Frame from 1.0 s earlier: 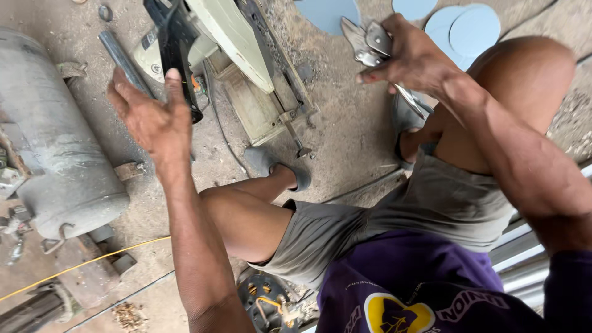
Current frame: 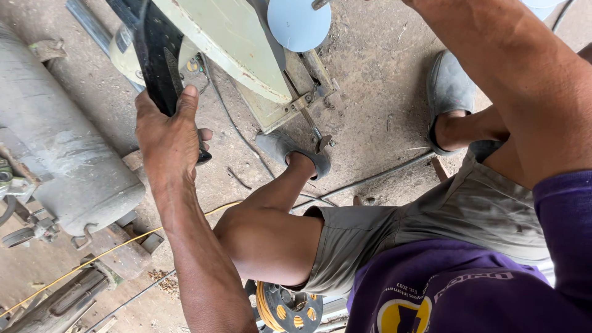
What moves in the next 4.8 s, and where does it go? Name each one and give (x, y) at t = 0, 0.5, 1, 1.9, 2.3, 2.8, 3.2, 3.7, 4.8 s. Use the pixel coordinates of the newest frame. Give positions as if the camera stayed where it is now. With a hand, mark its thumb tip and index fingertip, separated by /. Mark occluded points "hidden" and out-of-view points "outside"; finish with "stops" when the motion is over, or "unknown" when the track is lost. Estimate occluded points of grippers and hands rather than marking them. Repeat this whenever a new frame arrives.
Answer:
large light blue metal disc: (309, 7) (295, 12) (301, 22) (312, 41) (338, 21) outside (378, 17) (377, 22) (361, 24)
silver locking pliers: hidden hidden hidden (363, 24) outside (523, 17) (484, 31) (483, 34) (468, 37)
left hand: (193, 88)/(173, 87) (194, 87)/(170, 86) (192, 87)/(168, 84) (185, 81)/(164, 85) (162, 72)/(141, 88) (278, 82)/(289, 53) (298, 77)/(307, 47) (300, 83)/(295, 59) (294, 69)/(291, 67)

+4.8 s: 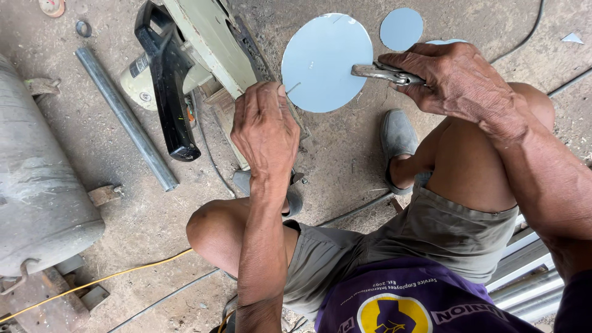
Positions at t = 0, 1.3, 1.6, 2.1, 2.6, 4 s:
left hand: (279, 85)/(276, 86) (275, 88)/(272, 94) (278, 90)/(277, 87) (275, 98)/(275, 96) (275, 101)/(276, 98) (259, 95)/(262, 77)
right hand: (397, 91)/(384, 60) (404, 93)/(380, 53) (407, 87)/(384, 52) (404, 92)/(383, 59) (401, 92)/(380, 62) (395, 77)/(399, 58)

